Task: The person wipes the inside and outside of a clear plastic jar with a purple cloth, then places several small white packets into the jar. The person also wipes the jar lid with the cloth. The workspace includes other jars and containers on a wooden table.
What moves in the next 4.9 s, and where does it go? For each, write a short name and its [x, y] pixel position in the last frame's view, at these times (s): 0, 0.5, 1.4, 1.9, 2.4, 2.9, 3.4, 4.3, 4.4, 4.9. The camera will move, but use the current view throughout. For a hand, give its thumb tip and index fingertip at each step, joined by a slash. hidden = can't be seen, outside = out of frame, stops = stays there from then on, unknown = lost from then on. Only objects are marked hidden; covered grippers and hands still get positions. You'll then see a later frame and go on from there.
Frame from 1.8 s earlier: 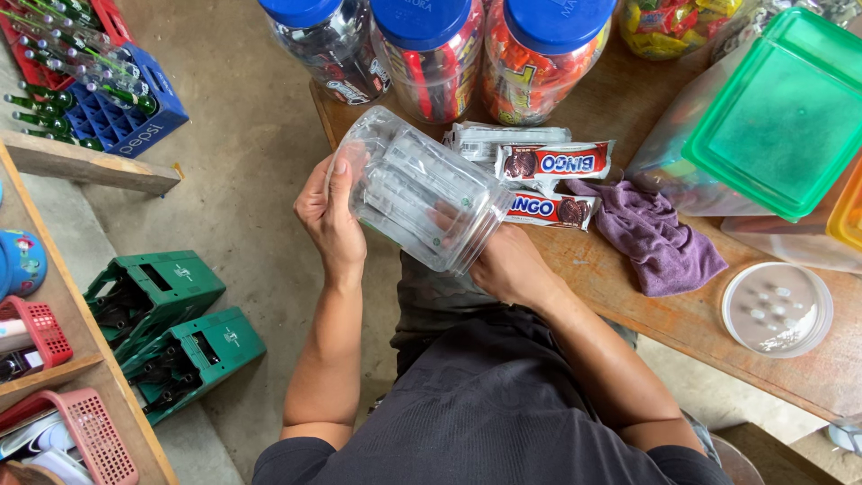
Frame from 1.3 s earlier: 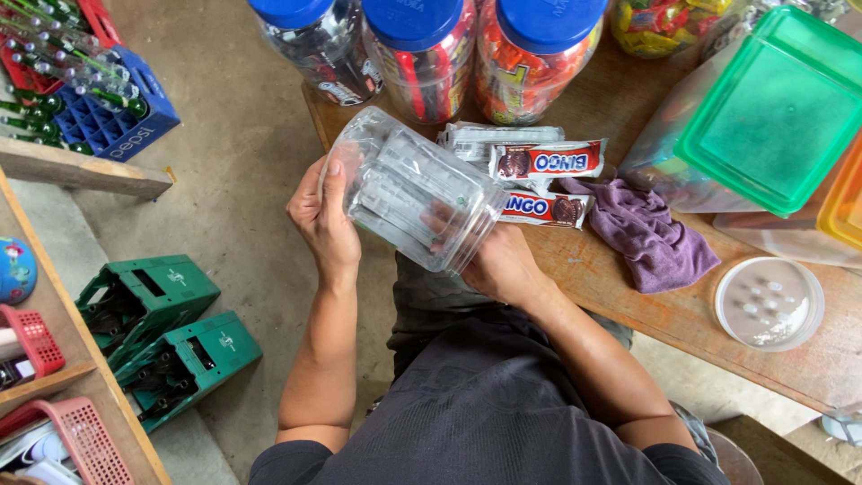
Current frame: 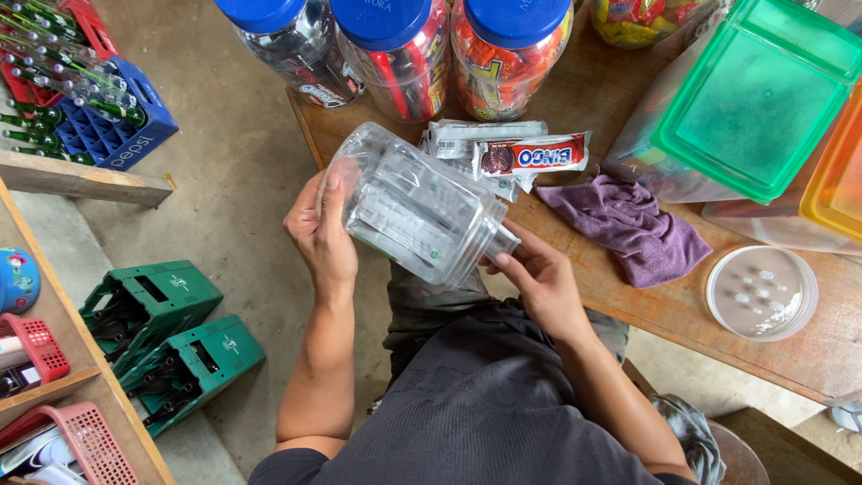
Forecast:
red and white Bingo packet: [532, 155] [532, 155] [516, 157] [554, 167] [521, 276] [413, 224] hidden hidden hidden hidden
white snack packet: [486, 132] [486, 132] [486, 132] [486, 132] [486, 132] [486, 132] [486, 132] [486, 132] [473, 132] [540, 191]
right hand: [503, 255]/[499, 226] [480, 252]/[470, 234] [543, 185]/[554, 123] [569, 206]/[582, 181] [547, 300]/[538, 285] [432, 246]/[440, 226] [430, 255]/[430, 221] [499, 176]/[506, 122] [495, 174]/[500, 125] [571, 236]/[578, 206]

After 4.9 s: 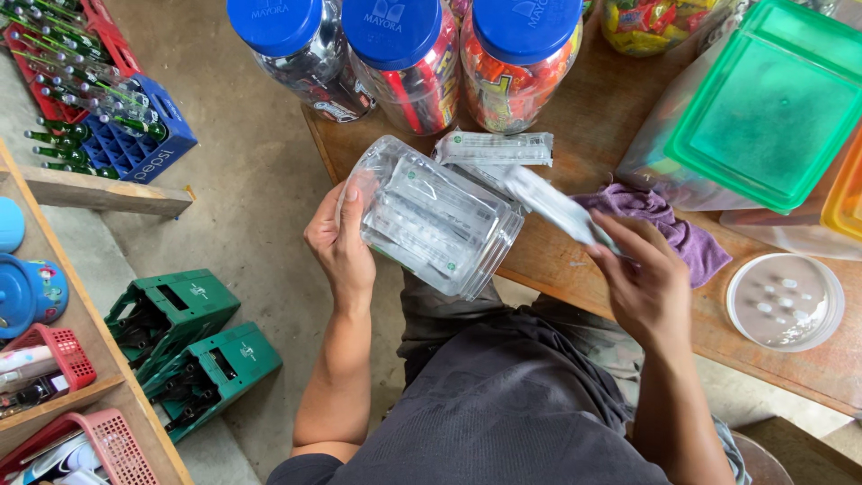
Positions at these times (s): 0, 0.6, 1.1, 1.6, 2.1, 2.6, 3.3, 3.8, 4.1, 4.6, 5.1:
clear plastic jar: [432, 217] [436, 219] [433, 215] [431, 213] [394, 208] [421, 201] [434, 208] [442, 203] [422, 209] stops
white snack packet: [559, 209] [454, 221] hidden hidden hidden hidden hidden hidden hidden hidden hidden
white snack packet: [490, 181] [490, 181] [490, 181] [490, 181] [519, 185] [532, 247] [437, 226] hidden hidden hidden hidden
white snack packet: [496, 148] [496, 148] [496, 148] [496, 148] [496, 148] [496, 148] [496, 148] [530, 145] [527, 155] [524, 159] [517, 247]
left hand: [350, 191]/[362, 177] [353, 189]/[363, 173] [352, 188]/[363, 172] [347, 188]/[358, 170] [308, 185]/[320, 171] [343, 177]/[353, 163] [353, 183]/[365, 168] [357, 183]/[367, 164] [343, 181]/[351, 162] [411, 209]/[380, 156] [414, 208]/[382, 157]
right hand: [590, 249]/[597, 218] [499, 268]/[509, 248] [478, 256]/[465, 214] [539, 211]/[552, 190] [533, 210]/[541, 189] [551, 279]/[560, 252] [470, 273]/[447, 250] [545, 173]/[560, 125] [551, 174]/[558, 137] [558, 191]/[558, 149] [506, 257]/[524, 236]

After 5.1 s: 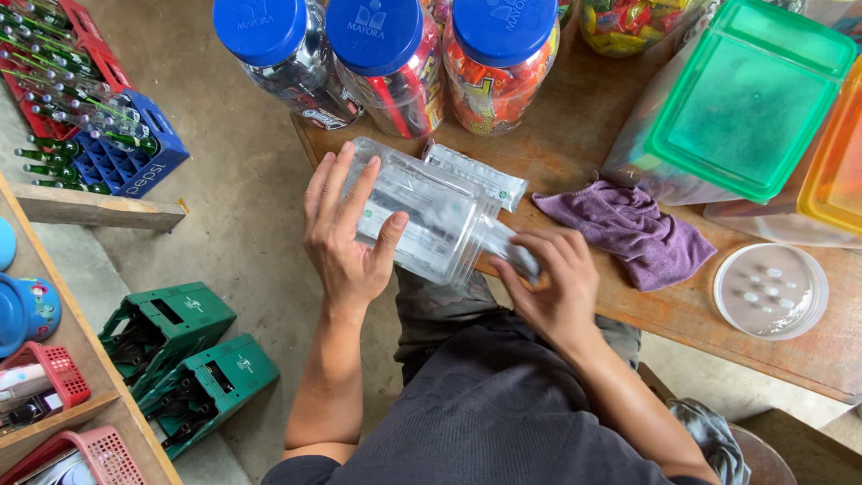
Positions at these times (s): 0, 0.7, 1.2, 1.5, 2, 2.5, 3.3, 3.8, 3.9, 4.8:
clear plastic jar: [415, 212] [416, 212] [418, 211] [412, 189] [401, 191] [401, 191] [409, 188] stops
white snack packet: [505, 247] [437, 219] [441, 217] [534, 232] [576, 324] [547, 314] [421, 201] hidden hidden hidden
white snack packet: [474, 175] [474, 175] [474, 175] [474, 175] [474, 175] [474, 175] [474, 175] [474, 175] [499, 171] [570, 243]
left hand: [406, 213]/[373, 163] [407, 214]/[374, 162] [410, 213]/[376, 163] [395, 183]/[373, 140] [484, 293]/[494, 278] [468, 278]/[461, 277] [389, 180]/[364, 150] stops
right hand: [497, 258]/[514, 237] [469, 242]/[460, 211] [471, 240]/[460, 208] [557, 261]/[560, 254] [624, 331]/[631, 330] [600, 319]/[603, 317] [462, 222]/[452, 191] [522, 186]/[524, 155] [506, 191]/[517, 150] [583, 271]/[590, 247]

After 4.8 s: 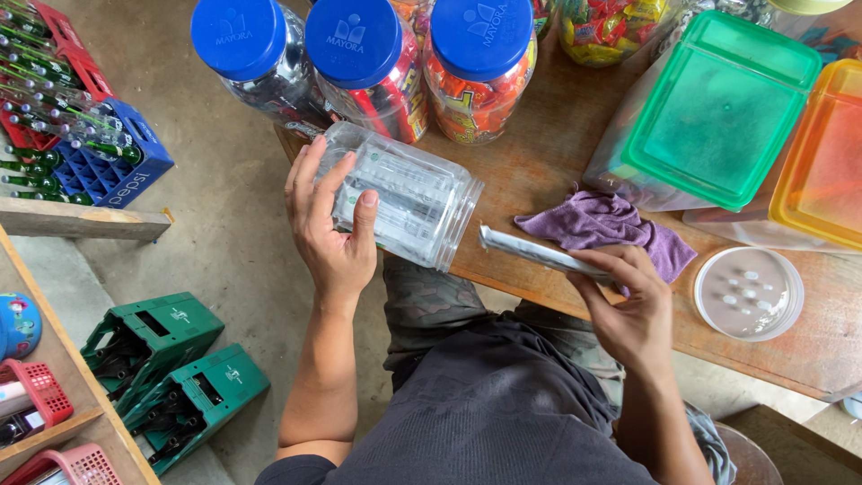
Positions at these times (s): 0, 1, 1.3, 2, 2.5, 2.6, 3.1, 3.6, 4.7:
clear plastic jar: [399, 195] [395, 193] [400, 195] [456, 221] [457, 205] [455, 203] [441, 219] stops
translucent round jar lid: [749, 294] [749, 294] [749, 294] [777, 297] [782, 299] [785, 308] [613, 336] [609, 312] [665, 300]
purple cloth: [609, 230] [609, 230] [609, 230] [609, 230] [609, 230] [609, 230] [609, 230] [624, 256] [608, 306]
white snack packet: [545, 255] [406, 201] hidden hidden hidden hidden hidden hidden hidden
left hand: [375, 190]/[351, 157] [370, 192]/[347, 158] [385, 200]/[350, 157] [494, 292]/[519, 178] [518, 286]/[526, 159] [513, 284]/[522, 158] [551, 308]/[586, 268] [554, 275]/[601, 250] [619, 307]/[629, 238]
right hand: [569, 275]/[575, 251] [457, 232]/[445, 213] [513, 219]/[515, 200] [714, 293]/[796, 266] [707, 290]/[792, 262] [707, 305]/[781, 275] [566, 382]/[616, 290] [609, 287]/[618, 248] [601, 348]/[624, 333]

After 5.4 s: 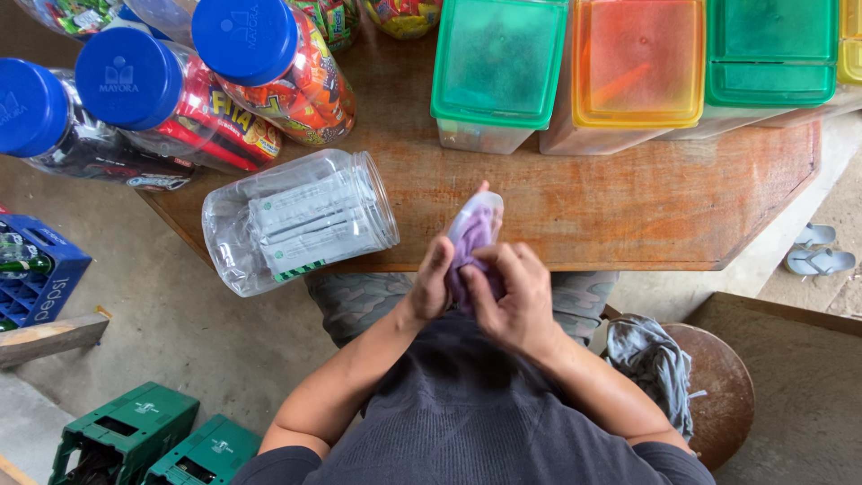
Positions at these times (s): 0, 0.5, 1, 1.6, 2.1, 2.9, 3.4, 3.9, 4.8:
translucent round jar lid: [474, 234] [460, 241] [476, 235] [460, 232] [454, 245] [458, 248] [452, 242] [461, 229] [474, 226]
purple cloth: [473, 251] [497, 239] [472, 240] [555, 233] [494, 220] [506, 210] [518, 235] [460, 258] [574, 227]
left hand: [441, 244]/[483, 189] [425, 246]/[473, 188] [424, 230]/[480, 189] [381, 206]/[467, 172] [407, 255]/[461, 186] [409, 236]/[469, 196] [411, 241]/[465, 186] [436, 239]/[470, 187] [415, 206]/[449, 171]
right hand: [465, 270]/[474, 262] [497, 239]/[507, 236] [456, 269]/[466, 265] [586, 232]/[585, 211] [507, 237]/[511, 208] [515, 245]/[513, 212] [540, 235]/[526, 217] [454, 294]/[448, 276] [609, 224]/[587, 204]

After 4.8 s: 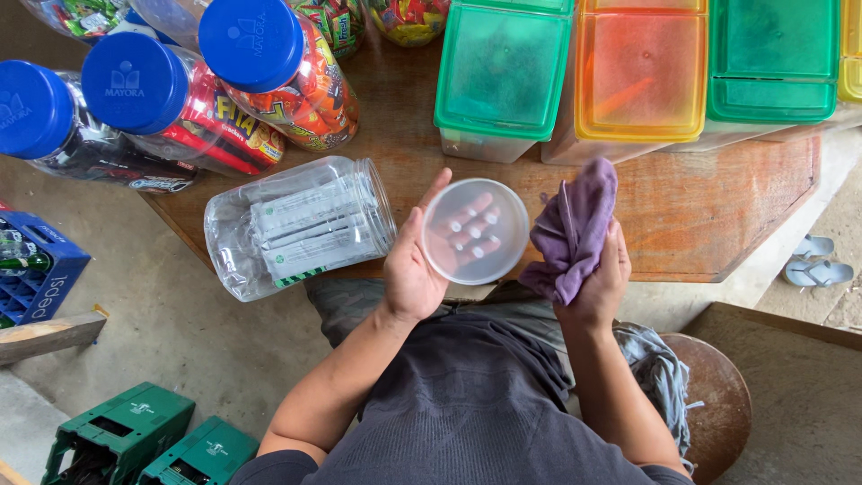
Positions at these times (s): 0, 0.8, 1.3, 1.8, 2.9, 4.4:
translucent round jar lid: [474, 230] [505, 265] [500, 254] [494, 243] [453, 274] hidden
purple cloth: [574, 232] [547, 193] [456, 246] [454, 266] [467, 224] [446, 282]
left hand: [415, 209]/[449, 175] [500, 265]/[490, 200] [432, 237]/[481, 205] [459, 240]/[504, 207] [457, 292]/[482, 241] [460, 322]/[470, 217]
right hand: [609, 229]/[588, 209] [554, 228]/[549, 194] [457, 269]/[457, 236] [442, 299]/[446, 263] [480, 233]/[478, 210] [470, 326]/[447, 286]

